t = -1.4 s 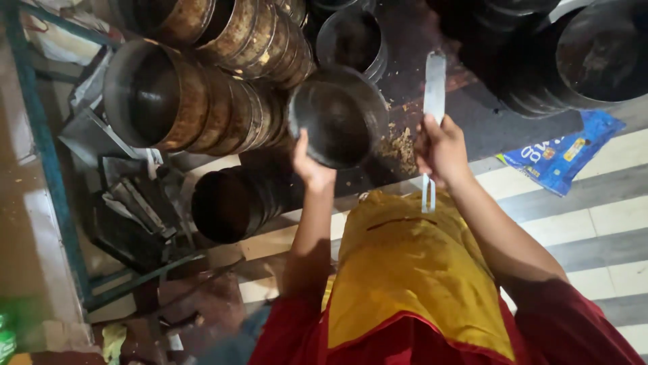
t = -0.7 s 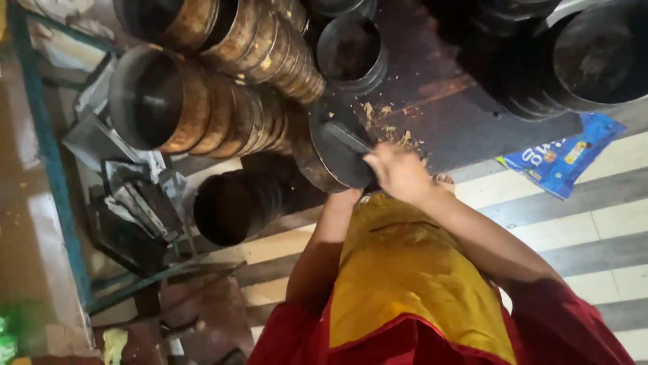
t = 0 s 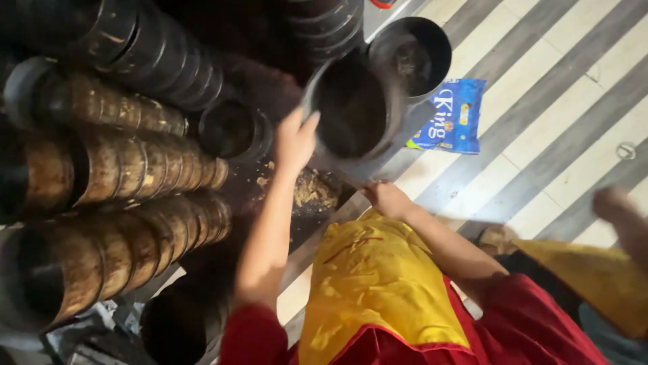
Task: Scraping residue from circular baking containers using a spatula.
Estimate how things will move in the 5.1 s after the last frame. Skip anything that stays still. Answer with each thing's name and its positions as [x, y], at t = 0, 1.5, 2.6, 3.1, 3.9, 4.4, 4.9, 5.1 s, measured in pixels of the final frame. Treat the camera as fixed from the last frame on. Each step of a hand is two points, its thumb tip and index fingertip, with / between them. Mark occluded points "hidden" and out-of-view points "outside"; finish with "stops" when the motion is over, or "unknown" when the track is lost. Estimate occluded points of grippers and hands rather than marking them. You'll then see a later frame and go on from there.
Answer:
metal spatula: [362, 187] [296, 164] [317, 173] [301, 167] [302, 166] [315, 180] [331, 174] [325, 177]
round black baking tin: [352, 107] [386, 63] stops
round black baking tin: [228, 129] [270, 171] [261, 160] [275, 176] [273, 174] [266, 168] [264, 174] [274, 173]
left hand: [313, 116]/[313, 115] [260, 169]/[250, 148] [258, 169]/[243, 144] [264, 169]/[245, 148] [266, 169]/[247, 158] [258, 188]/[243, 172] [266, 180]/[245, 160] [274, 171]/[255, 153]
right hand: [361, 193]/[366, 190] [308, 176]/[306, 160] [321, 179]/[320, 164] [309, 179]/[301, 170] [308, 175]/[308, 170] [305, 158]/[306, 167] [329, 173]/[328, 169] [331, 184]/[332, 178]

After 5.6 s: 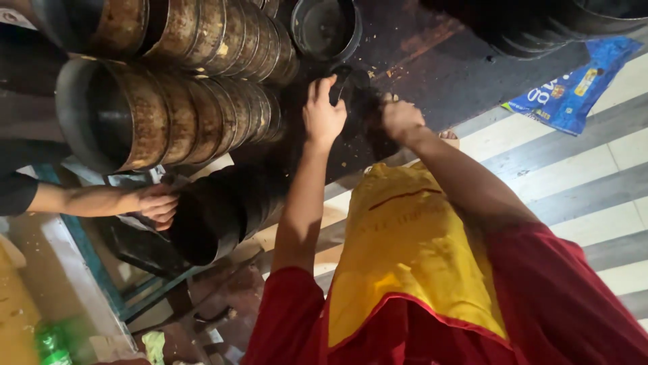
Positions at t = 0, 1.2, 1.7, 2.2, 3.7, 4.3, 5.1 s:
metal spatula: [381, 107] [365, 108] [392, 100] [380, 118] [378, 134] [460, 138] outside
round black baking tin: [350, 101] [320, 131] [317, 123] [340, 120] [314, 109] [371, 114] outside
left hand: [338, 99]/[334, 77] [302, 137]/[274, 96] [301, 141]/[275, 112] [327, 111]/[308, 94] [335, 140]/[341, 143] [329, 115]/[333, 112] outside
right hand: [380, 126]/[381, 114] [390, 114]/[388, 103] [393, 105]/[409, 101] [400, 128]/[390, 114] [372, 174]/[363, 168] [439, 150]/[445, 124] outside/[639, 54]

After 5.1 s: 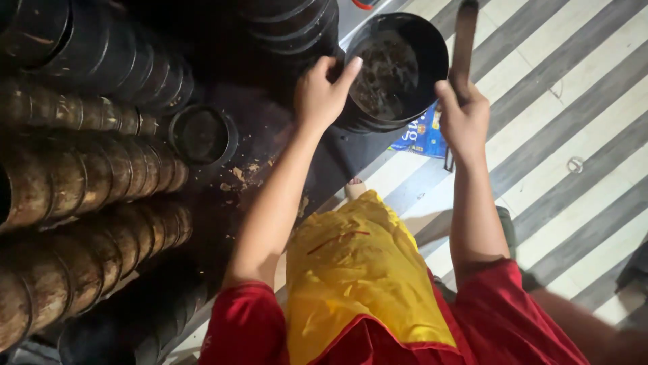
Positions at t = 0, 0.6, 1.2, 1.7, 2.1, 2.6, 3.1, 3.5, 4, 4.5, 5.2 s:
metal spatula: [459, 81] [446, 91] [428, 91] [476, 176] [346, 181] [295, 161] [302, 162] [305, 147] [311, 152] [300, 155] [302, 155]
round black baking tin: [396, 69] [393, 71] [374, 70] [405, 36] [405, 36] hidden hidden hidden hidden hidden hidden
round black baking tin: [201, 135] [201, 135] [201, 135] [201, 133] [236, 164] [250, 164] [255, 158] [254, 154] [255, 153] [271, 161] [259, 151]
left hand: [358, 69]/[339, 76] [324, 62]/[340, 56] [310, 75]/[322, 67] [210, 148]/[226, 163] [214, 149]/[204, 151] [252, 152]/[248, 137] [252, 152]/[252, 131] [260, 143]/[266, 126] [259, 145]/[260, 123] [264, 150]/[250, 138] [266, 169]/[252, 142]
right hand: [437, 88]/[438, 97] [446, 73]/[434, 96] [435, 68]/[424, 92] [480, 157]/[465, 168] [362, 189]/[362, 182] [299, 163]/[303, 162] [306, 169]/[308, 156] [309, 163]/[315, 154] [314, 172]/[322, 159] [305, 170]/[309, 158] [311, 167]/[309, 157]

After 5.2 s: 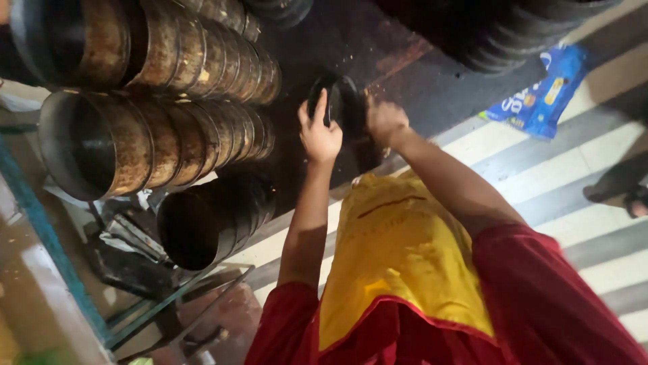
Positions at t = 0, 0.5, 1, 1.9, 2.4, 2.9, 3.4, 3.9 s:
metal spatula: [369, 112] [371, 101] [365, 104] [364, 131] [365, 117] [370, 120] [389, 121] [373, 122]
round black baking tin: [337, 107] [345, 100] [345, 110] [341, 107] [335, 114] [313, 102] [334, 117] [334, 110]
left hand: [330, 122]/[322, 90] [333, 109]/[335, 72] [329, 104]/[311, 80] [330, 100]/[330, 72] [328, 115]/[305, 89] [314, 120]/[295, 108] [323, 116]/[307, 88] [326, 110]/[324, 81]
right hand: [376, 127]/[375, 115] [379, 110]/[382, 101] [374, 120]/[377, 120] [374, 127]/[374, 119] [369, 134]/[372, 122] [371, 129]/[371, 124] [378, 112]/[377, 122] [374, 132]/[378, 115]

